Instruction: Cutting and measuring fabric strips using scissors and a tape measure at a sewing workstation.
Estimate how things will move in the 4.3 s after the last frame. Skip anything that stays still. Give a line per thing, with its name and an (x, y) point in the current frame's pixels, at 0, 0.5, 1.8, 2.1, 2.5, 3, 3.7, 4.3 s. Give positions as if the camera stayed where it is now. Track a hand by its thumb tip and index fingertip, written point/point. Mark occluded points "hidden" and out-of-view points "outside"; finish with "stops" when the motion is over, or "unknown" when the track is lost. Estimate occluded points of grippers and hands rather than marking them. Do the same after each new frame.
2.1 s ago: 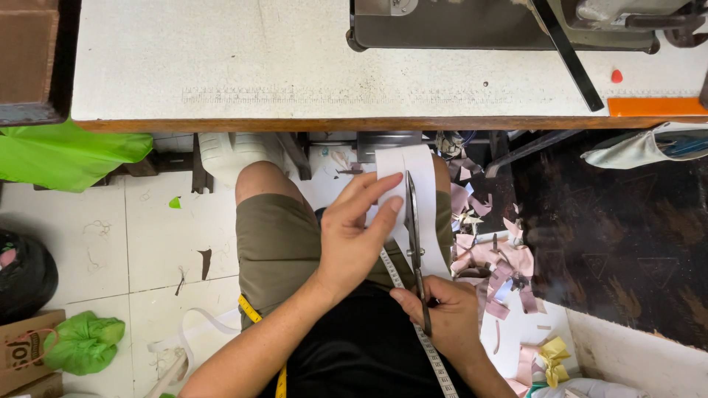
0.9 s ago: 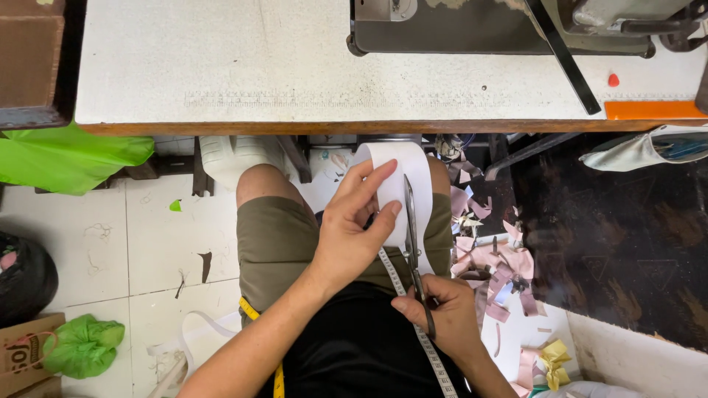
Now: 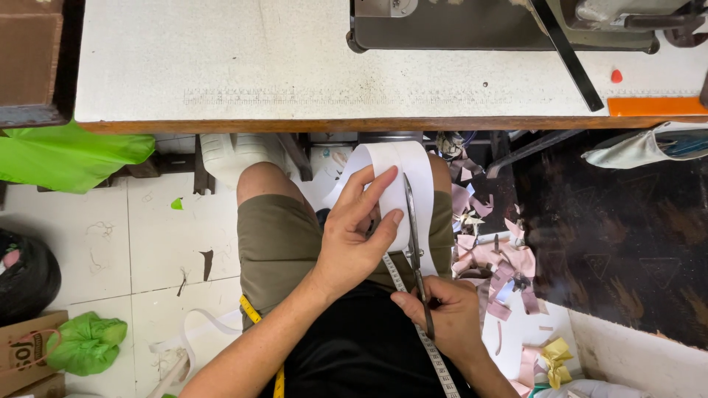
left hand: (395, 213)/(395, 174) (393, 198)/(393, 163) (390, 191)/(395, 177) (398, 216)/(397, 176) (397, 219)/(395, 181) (396, 208)/(395, 179) (398, 216)/(395, 174) (388, 193)/(394, 174)

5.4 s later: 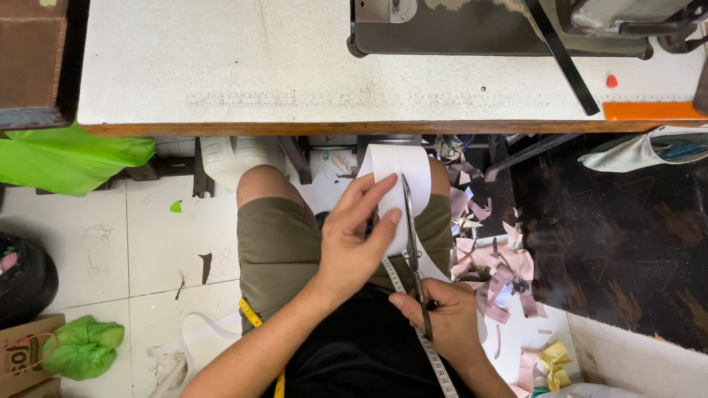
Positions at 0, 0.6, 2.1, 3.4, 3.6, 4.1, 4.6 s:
white fabric strip: (392, 199) (396, 202) (395, 202) (392, 199) (391, 199) (392, 232) (395, 240)
white fabric strip: (424, 254) (431, 255) (433, 257) stops
left hand: (394, 213)/(392, 178) (398, 218)/(396, 177) (396, 220)/(394, 181) (394, 215)/(392, 178) (394, 215)/(392, 178) (390, 199)/(391, 175) (393, 214)/(390, 173)

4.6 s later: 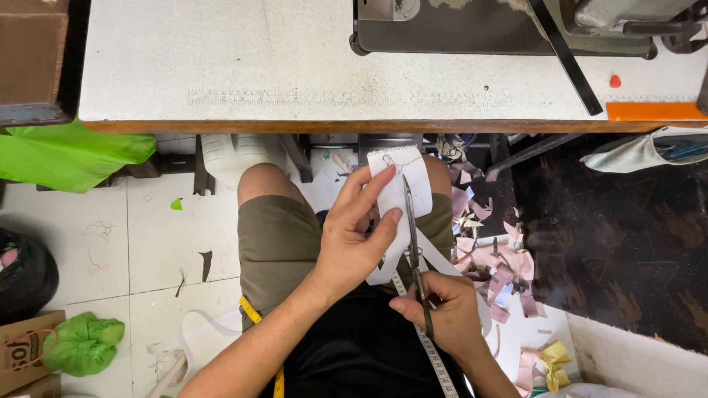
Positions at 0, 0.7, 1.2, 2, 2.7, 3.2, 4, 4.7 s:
metal tailor's scissors: (415, 252) (409, 253) (412, 249) (402, 249) (487, 70) (470, 27) stops
white fabric strip: (396, 239) (387, 242) (386, 260) (381, 252) (359, 268) (345, 270) (313, 187) (298, 189)
white fabric strip: (438, 259) (439, 257) (440, 258) (444, 261) (442, 254) (438, 249) (379, 153) (384, 150)
left hand: (394, 213)/(391, 171) (387, 200)/(388, 174) (393, 213)/(391, 173) (387, 205)/(406, 202) (363, 204)/(385, 225) (350, 206)/(369, 230) (327, 193)/(352, 177) (293, 177)/(317, 145)
right hand: (391, 299)/(416, 310) (389, 295)/(417, 318) (389, 296)/(412, 306) (382, 292)/(412, 315) (444, 107)/(490, 135) (353, 189)/(336, 139) (341, 202)/(335, 165) (372, 179)/(356, 184)

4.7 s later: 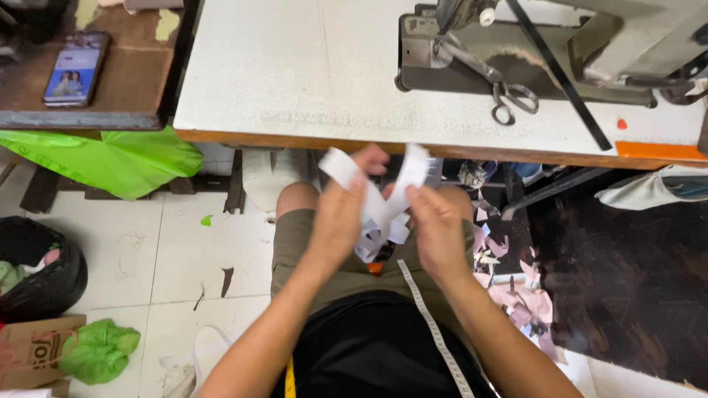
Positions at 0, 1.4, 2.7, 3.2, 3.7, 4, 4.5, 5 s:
white fabric strip: (356, 186) (436, 269) (401, 260) (271, 170) (359, 192) (383, 193) (355, 206) (316, 239)
white fabric strip: (409, 179) (440, 223) stops
right hand: (412, 188)/(397, 192) (626, 200)/(595, 187) (418, 201)/(407, 224) (458, 227)/(438, 228) (512, 204)/(509, 201) (537, 203)/(531, 206) (512, 216)/(513, 213) (381, 214)/(383, 230)

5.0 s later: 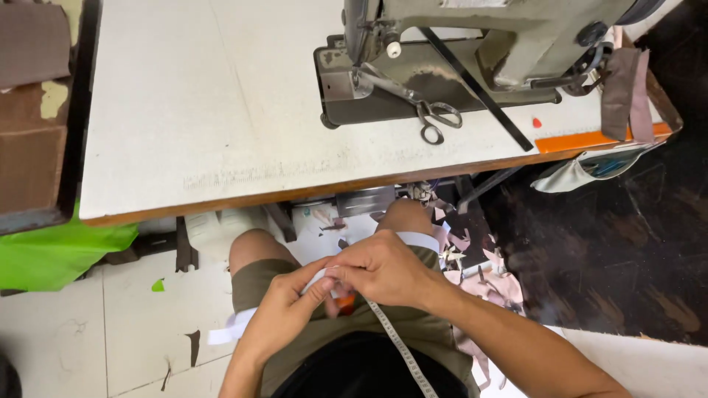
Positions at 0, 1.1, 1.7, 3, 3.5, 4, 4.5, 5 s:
metal tailor's scissors: (414, 99) (388, 252) (456, 197) (562, 164) (484, 282) (455, 212) (421, 128) (421, 128)
white fabric strip: (265, 313) (326, 233) (335, 263) (555, 76) (510, 97) (457, 121) stops
white fabric strip: (418, 239) (418, 239) (418, 239) (418, 239) (418, 239) (403, 235) (338, 214) (353, 248)
left hand: (331, 280)/(344, 262) (330, 234)/(346, 247) (331, 268)/(322, 288) (460, 68)/(451, 36) (407, 293)/(427, 283) (395, 251)/(388, 234) (334, 224)/(342, 241) (322, 346)/(328, 362)
right hand: (329, 270)/(334, 286) (374, 263)/(381, 267) (465, 195)/(467, 202) (558, 140)/(546, 150) (483, 283)/(482, 287) (436, 238)/(426, 240) (371, 174)/(367, 172) (410, 210)/(362, 220)

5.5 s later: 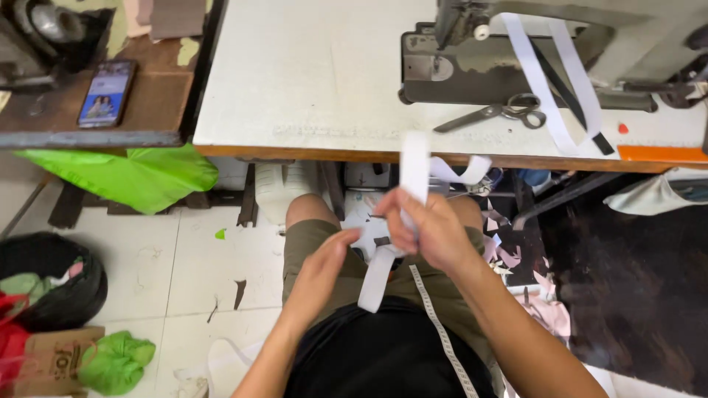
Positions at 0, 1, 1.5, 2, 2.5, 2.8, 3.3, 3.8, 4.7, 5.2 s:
metal tailor's scissors: (496, 112) (496, 112) (496, 112) (496, 112) (496, 112) (496, 112) (496, 112) (496, 112) (390, 161) (398, 215)
white fabric strip: (412, 188) (377, 219) (371, 216) (377, 218) (378, 221) (341, 222) (285, 248) (317, 253) (345, 223) (358, 230)
left hand: (348, 247)/(362, 235) (341, 182)/(348, 178) (294, 170)/(303, 168) (273, 173)/(278, 165) (271, 177)/(279, 174) (214, 180)/(216, 179) (150, 240)/(154, 238) (384, 237)/(383, 222) (337, 194)/(352, 206) (354, 199)/(367, 214)
right hand: (400, 192)/(378, 211) (395, 263)/(388, 278) (410, 278)/(410, 299) (433, 283)/(427, 297) (432, 282)/(433, 301) (443, 282)/(445, 297) (443, 244)/(446, 253) (389, 232)/(397, 239) (399, 163)/(404, 165) (385, 216)/(389, 223)

